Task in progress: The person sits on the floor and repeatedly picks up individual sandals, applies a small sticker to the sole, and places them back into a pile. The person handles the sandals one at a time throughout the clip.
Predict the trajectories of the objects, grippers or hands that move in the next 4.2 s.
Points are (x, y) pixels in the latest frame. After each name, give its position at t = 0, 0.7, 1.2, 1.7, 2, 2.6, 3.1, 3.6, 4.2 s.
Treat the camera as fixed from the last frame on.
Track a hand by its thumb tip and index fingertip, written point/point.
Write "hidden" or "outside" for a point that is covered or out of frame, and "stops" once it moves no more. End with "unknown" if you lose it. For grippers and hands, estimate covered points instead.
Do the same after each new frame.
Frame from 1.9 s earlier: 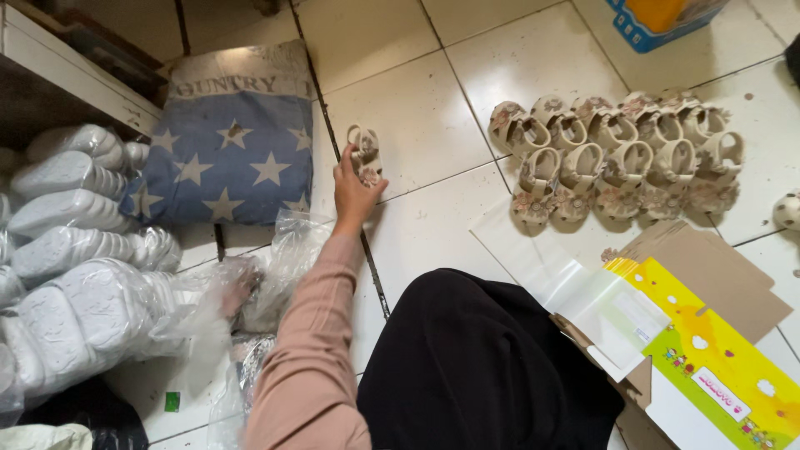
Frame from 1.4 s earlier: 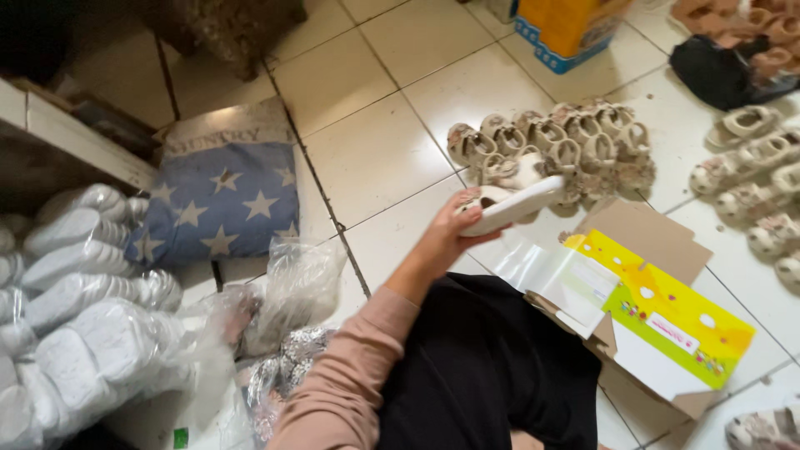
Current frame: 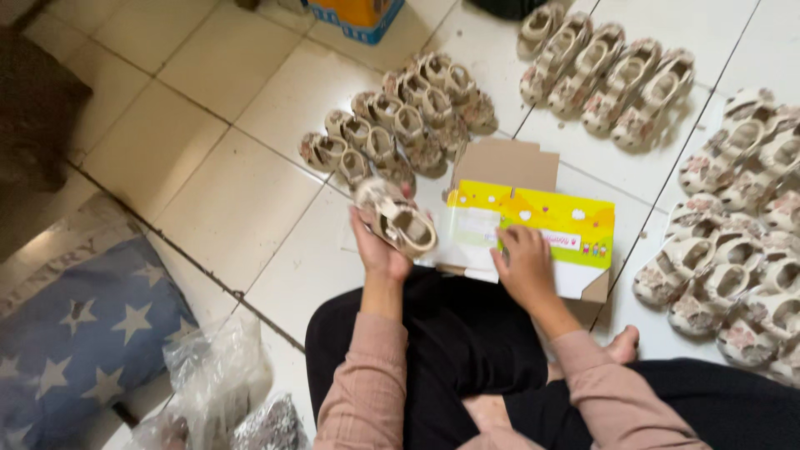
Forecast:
cream child's sandal with pink flowers: (394, 219) (456, 232) (450, 236) (452, 237) (475, 238) stops
left hand: (353, 207)/(390, 185) (417, 207)/(458, 207) (411, 210)/(453, 208) (414, 210)/(454, 209) (432, 213)/(476, 211) (445, 214)/(491, 216) stops
right hand: (494, 251)/(499, 230) (490, 247)/(494, 240) (487, 248)/(492, 240) (495, 244)/(498, 242) (524, 237)/(520, 231) (505, 256)/(492, 245) stops

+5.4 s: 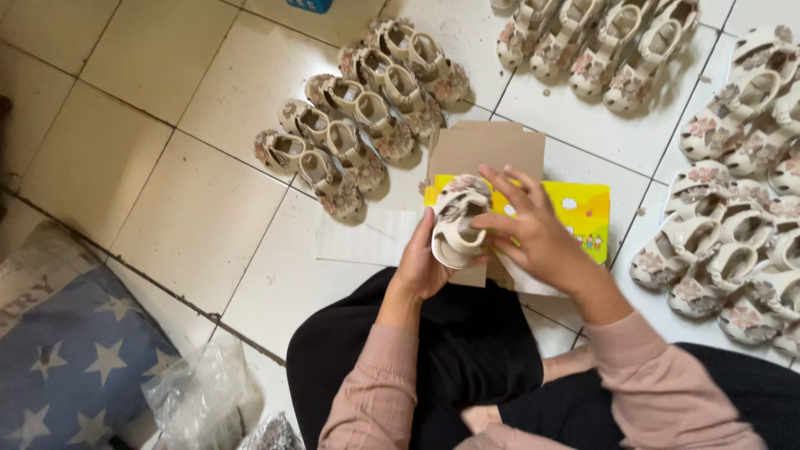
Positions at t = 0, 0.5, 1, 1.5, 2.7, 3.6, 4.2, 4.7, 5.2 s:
cream child's sandal with pink flowers: (460, 220) (494, 48) (489, 33) (492, 13) stops
small white sticker backing sheet: (472, 232) (472, 232) (472, 232) (449, 233) outside outside hidden hidden hidden
left hand: (423, 207)/(468, 201) (481, 223)/(471, 195) (488, 225)/(473, 194) (454, 216)/(452, 179) outside outside outside outside outside
right hand: (491, 243)/(479, 224) (489, 30)/(507, 29) (485, 10)/(504, 10) (474, 95)/(476, 74) outside/(711, 449) outside outside outside outside

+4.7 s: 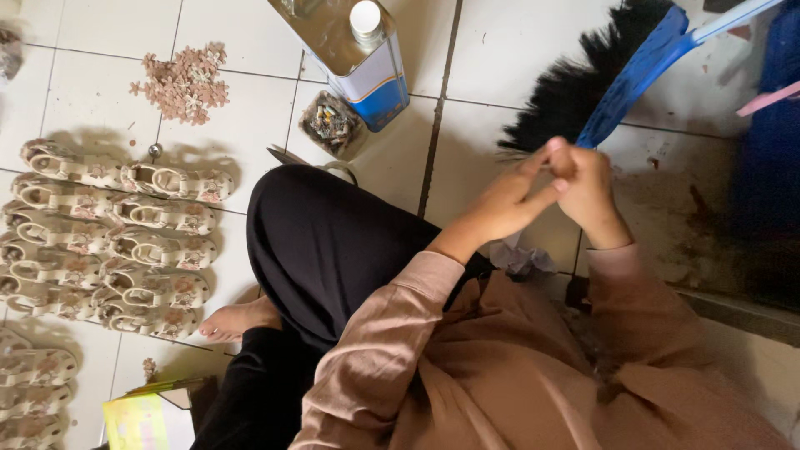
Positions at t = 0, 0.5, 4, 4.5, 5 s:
blue and white metal can: (352, 60) (352, 60) hidden outside outside
small greyish rag: (520, 257) (573, 209) hidden hidden hidden
left hand: (557, 184)/(547, 146) (456, 162)/(461, 154) outside outside outside
right hand: (551, 150)/(553, 180) (573, 198)/(570, 185) unknown

